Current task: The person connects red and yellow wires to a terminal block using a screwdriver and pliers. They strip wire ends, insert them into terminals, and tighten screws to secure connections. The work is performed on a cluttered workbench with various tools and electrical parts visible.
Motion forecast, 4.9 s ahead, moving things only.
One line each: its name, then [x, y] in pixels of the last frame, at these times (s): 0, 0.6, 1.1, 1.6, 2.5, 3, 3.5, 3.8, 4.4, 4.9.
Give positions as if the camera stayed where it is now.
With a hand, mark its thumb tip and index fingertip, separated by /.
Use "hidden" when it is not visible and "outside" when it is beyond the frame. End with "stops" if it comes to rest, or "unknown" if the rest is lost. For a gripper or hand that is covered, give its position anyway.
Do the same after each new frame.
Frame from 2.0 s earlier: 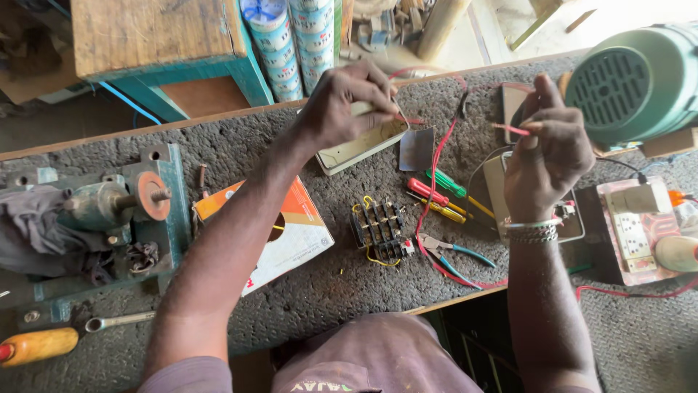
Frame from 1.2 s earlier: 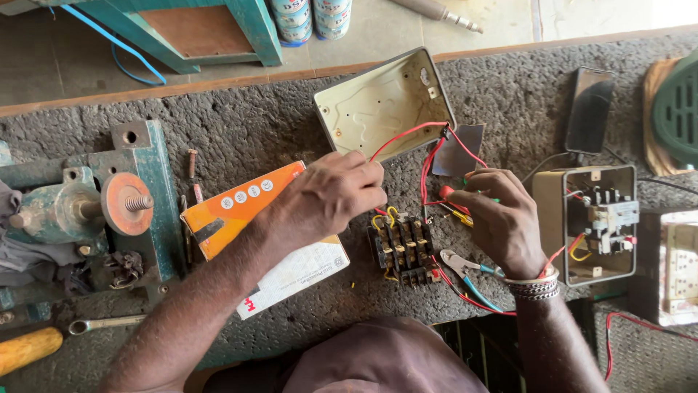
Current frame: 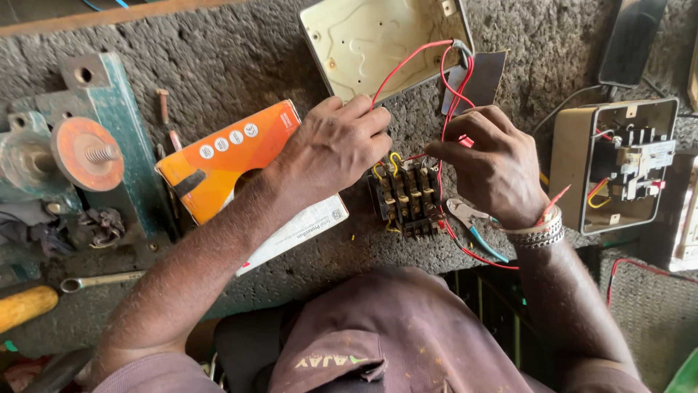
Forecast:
right hand: [454, 159]/[424, 152] [455, 165]/[427, 152] [454, 167]/[426, 155] [458, 171]/[427, 155] [455, 170]/[424, 154] [455, 171]/[424, 154] [456, 173]/[424, 151] [461, 175]/[426, 148] stops

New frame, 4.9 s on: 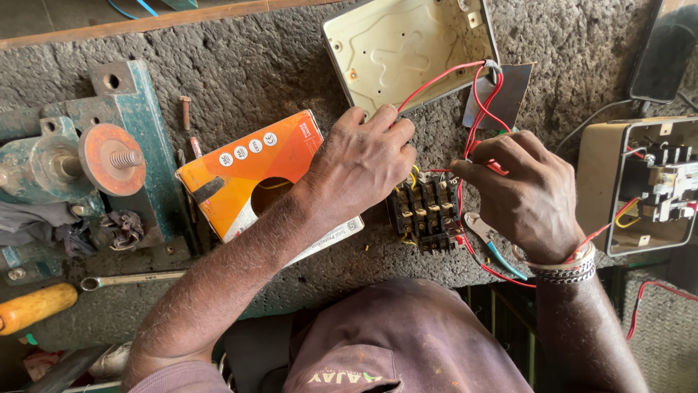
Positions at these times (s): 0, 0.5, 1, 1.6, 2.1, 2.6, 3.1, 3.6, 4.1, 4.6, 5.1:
right hand: [487, 185]/[453, 166] [479, 192]/[446, 169] stops

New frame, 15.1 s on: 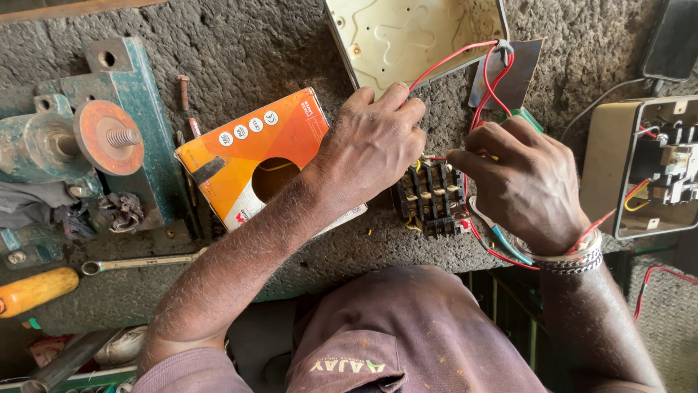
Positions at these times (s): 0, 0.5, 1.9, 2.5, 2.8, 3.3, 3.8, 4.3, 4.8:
red twin test-lead wire: [498, 48] [499, 49] [498, 50] [499, 50] [511, 59] [526, 82] stops
left hand: [413, 140]/[397, 144] [411, 138]/[396, 143] [407, 139]/[394, 143] [406, 127]/[391, 133] [409, 121]/[408, 131] [423, 148]/[415, 154] [421, 155]/[408, 160] stops
right hand: [479, 173]/[450, 159] [479, 171]/[450, 158] [476, 174]/[450, 160] [491, 166]/[457, 153] [518, 155]/[506, 150] [517, 180]/[507, 179] [502, 185]/[482, 174] [505, 191]/[481, 177] [504, 193]/[481, 180]

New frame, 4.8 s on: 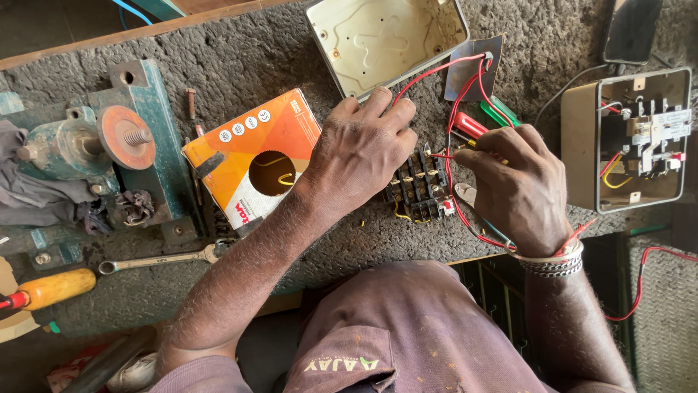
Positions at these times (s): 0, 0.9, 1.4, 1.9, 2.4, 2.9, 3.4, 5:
red twin test-lead wire: [483, 59] [486, 62] [486, 61] [487, 60] [492, 79] [521, 260] [494, 261] [499, 248]
left hand: [401, 139]/[390, 144] [405, 137]/[388, 146] [406, 139]/[390, 146] [405, 136]/[388, 144] [407, 119]/[412, 120] [469, 223]/[469, 236] [483, 264]/[492, 261] [477, 249]/[481, 253]
right hand: [481, 169]/[456, 157] [469, 162]/[456, 161] [470, 160]/[456, 159] [470, 159]/[456, 158] [548, 139]/[553, 139] [592, 302]/[583, 297] [485, 289]/[488, 276] outside

